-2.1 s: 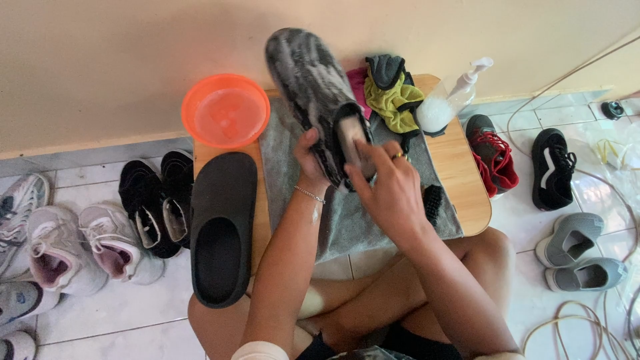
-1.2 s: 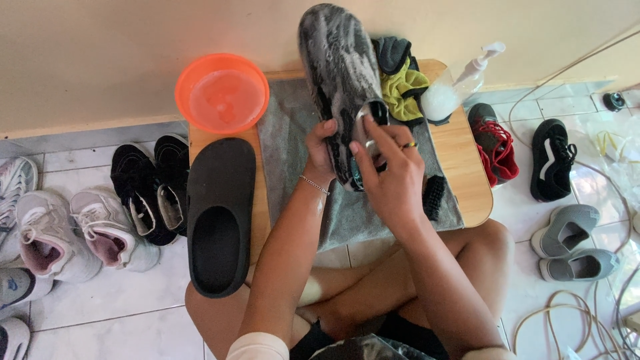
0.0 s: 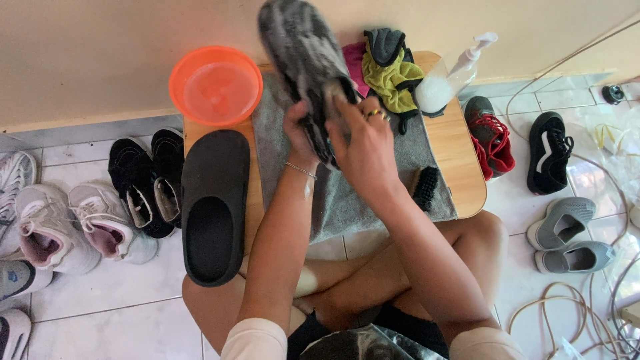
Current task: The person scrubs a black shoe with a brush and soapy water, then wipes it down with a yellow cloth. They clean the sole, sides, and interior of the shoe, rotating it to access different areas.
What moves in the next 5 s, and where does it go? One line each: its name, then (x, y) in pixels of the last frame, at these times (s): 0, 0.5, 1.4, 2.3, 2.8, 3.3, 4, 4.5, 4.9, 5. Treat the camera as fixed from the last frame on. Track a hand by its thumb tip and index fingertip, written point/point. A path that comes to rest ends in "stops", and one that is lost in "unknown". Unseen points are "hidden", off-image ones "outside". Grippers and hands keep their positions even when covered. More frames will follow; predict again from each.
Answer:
black clog shoe: (306, 75) (298, 80) (310, 80) (329, 81) (335, 94) (341, 98) (341, 88) (331, 80) (338, 99) (328, 96)
wooden scrub brush with black bristles: (337, 107) (392, 143) (383, 135) (383, 135) hidden hidden hidden hidden hidden hidden
yellow and dark grey cloth: (391, 73) (391, 73) (382, 74) (515, 131) (339, 75) (349, 91) (357, 74) (381, 99) (378, 53) (362, 52)
left hand: (301, 107)/(323, 85) (286, 99)/(305, 70) (299, 100)/(317, 77) (323, 116)/(344, 102) (343, 137)/(352, 106) (345, 135)/(358, 99) (333, 141)/(347, 107) (326, 134)/(339, 112) (331, 153)/(346, 123) (329, 149)/(344, 110)
right hand: (330, 125)/(336, 100) (402, 156)/(405, 134) (395, 61)/(389, 51) (593, 97)/(556, 98) (332, 25)/outside (303, 46)/(324, 18) (316, 85)/outside (401, 78)/(400, 112) (357, 43)/(355, 19) (345, 57)/(336, 36)

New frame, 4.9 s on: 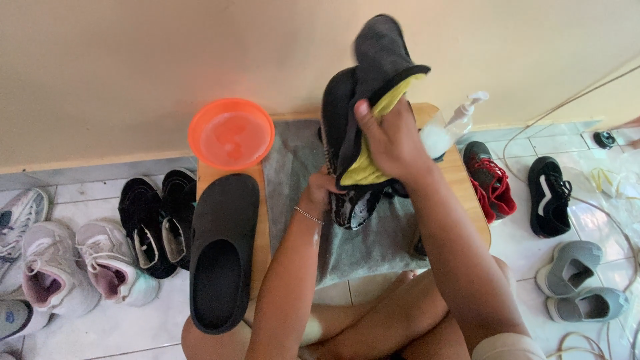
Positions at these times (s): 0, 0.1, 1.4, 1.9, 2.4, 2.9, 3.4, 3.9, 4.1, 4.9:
black clog shoe: (342, 140) (333, 138) (329, 132) (351, 132) (331, 129) (350, 136) (350, 140) (338, 139) (335, 136) (329, 138)
yellow and dark grey cloth: (380, 105) (365, 105) (354, 95) (470, 133) (392, 143) (446, 154) (390, 128) (377, 151) (388, 204) (366, 117)
left hand: (335, 191)/(350, 162) (333, 187)/(348, 151) (323, 170)/(343, 139) (316, 166)/(335, 149) (307, 153)/(322, 138) (322, 147)/(349, 130) (323, 163)/(347, 148) (315, 165)/(335, 143) (305, 161)/(328, 139) (307, 159)/(323, 148)
right hand: (361, 98)/(359, 77) (350, 110)/(342, 92) (379, 144)/(365, 101) (430, 158)/(427, 149) (388, 146)/(383, 129) (465, 133)/(464, 124) (375, 129)/(391, 142) (368, 142)/(379, 148) (376, 188)/(392, 203) (356, 129)/(372, 98)

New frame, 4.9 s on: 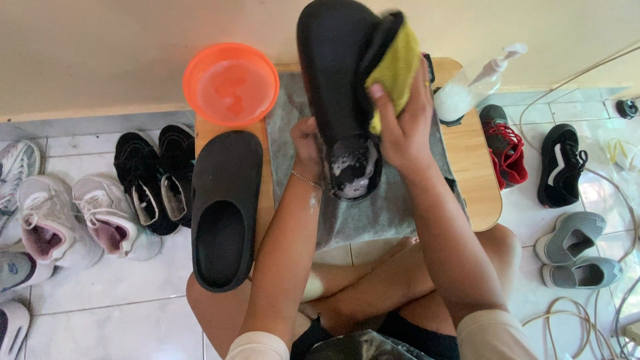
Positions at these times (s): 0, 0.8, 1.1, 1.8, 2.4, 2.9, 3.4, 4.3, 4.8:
black clog shoe: (342, 97) (376, 106) (373, 133) (363, 99) (358, 120) (354, 89) (360, 95) (352, 99) (365, 104)
yellow and dark grey cloth: (390, 72) (484, 69) (369, 62) (378, 168) (400, 105) (397, 139) (466, 100) (350, 87) (442, 162)
left hand: (316, 120)/(334, 108) (340, 108)/(371, 96) (357, 107)/(357, 77) (339, 85)/(350, 81) (333, 83)/(374, 75) (321, 72)/(342, 58) (342, 105)/(354, 81) (316, 100)/(353, 80) (323, 96)/(340, 71)
right hand: (377, 86)/(400, 49) (470, 70)/(491, 51) (363, 42)/(378, 32) (371, 206)/(392, 200) (404, 110)/(427, 76) (391, 158)/(408, 147) (480, 88)/(516, 60) (343, 93)/(360, 101) (454, 132)/(457, 140)

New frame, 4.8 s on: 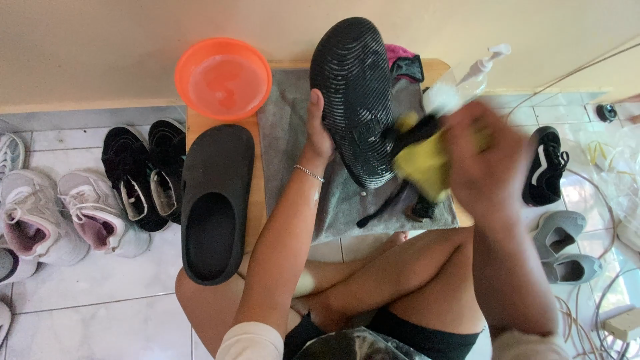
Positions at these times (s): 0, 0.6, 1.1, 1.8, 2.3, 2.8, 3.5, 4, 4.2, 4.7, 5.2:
black clog shoe: (353, 102) (329, 81) (334, 92) (342, 99) (342, 103) (326, 89) (336, 88) (345, 97) (320, 85) (342, 93) (360, 77)
yellow and dark grey cloth: (425, 155) (371, 130) (317, 217) (331, 198) (356, 209) (349, 112) (362, 152) (422, 154) (371, 130) (405, 144) (400, 159)
left hand: (313, 94)/(329, 70) (300, 88)/(336, 79) (283, 82)/(306, 62) (277, 81)/(317, 64) (274, 80)/(313, 62) (296, 75)/(334, 59) (322, 92)/(330, 77) (317, 93)/(334, 70) (305, 91)/(324, 71) (298, 106)/(332, 76) (351, 127)/(345, 73)
right hand: (436, 126)/(439, 134) (358, 144)/(352, 120) (318, 229)/(318, 208) (349, 181)/(334, 162) (358, 206)/(345, 195) (331, 127)/(347, 77) (360, 157)/(368, 136) (410, 174)/(445, 121) (337, 166)/(367, 111) (395, 146)/(407, 133) (425, 114)/(415, 115)

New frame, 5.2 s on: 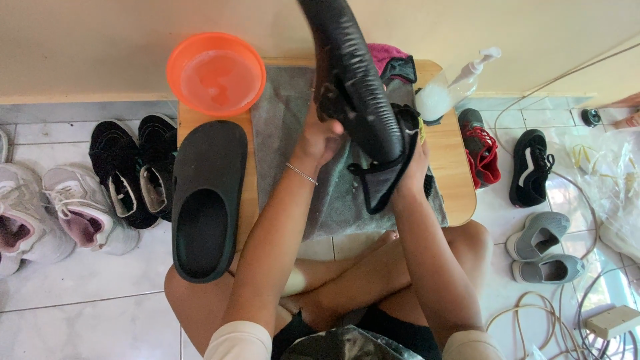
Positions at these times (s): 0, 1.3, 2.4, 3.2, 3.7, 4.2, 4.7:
black clog shoe: (354, 78) (345, 101) (359, 99) (359, 93) (346, 96) (362, 102) (340, 82)
yellow and dark grey cloth: (392, 160) (364, 54) (390, 59) (434, 82) (369, 71) (436, 61) (360, 135)
left hand: (344, 127)/(339, 74) (319, 118)/(354, 99) (341, 121)/(351, 91) (345, 120)/(349, 86) (338, 115)/(345, 85) (341, 115)/(354, 104) (327, 85)/(305, 53)
right hand: (418, 116)/(408, 116) (357, 78)/(356, 53) (399, 74)/(399, 21) (433, 55)/(430, 33) (351, 88)/(370, 38) (421, 74)/(428, 39) (347, 172)/(340, 149)

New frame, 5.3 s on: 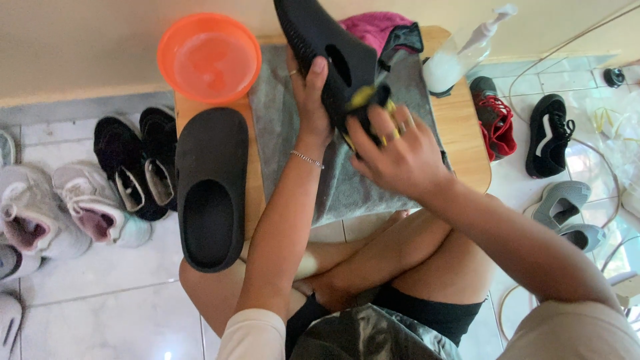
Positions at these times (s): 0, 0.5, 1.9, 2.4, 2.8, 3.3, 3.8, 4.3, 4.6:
black clog shoe: (332, 62) (373, 103) (343, 84) (358, 86) (332, 79) (346, 84) (342, 83) (332, 82) (358, 70)
yellow and dark grey cloth: (370, 108) (490, 64) (405, 167) (363, 174) (364, 124) (383, 114) (374, 121) (409, 134) (366, 183)
left hand: (321, 67)/(302, 40) (332, 93)/(390, 73) (311, 74)/(343, 47) (328, 94)/(348, 72) (307, 77)/(326, 60) (326, 81)/(344, 69) (328, 90)/(342, 70) (297, 71)/(351, 37) (328, 73)/(361, 60)
right hand: (351, 149)/(352, 123) (481, 73)/(498, 38) (403, 174)/(406, 147) (356, 132)/(361, 129) (349, 162)/(344, 146) (376, 134)/(370, 125) (376, 140)/(374, 137) (403, 125)/(429, 119) (363, 118)/(365, 110)

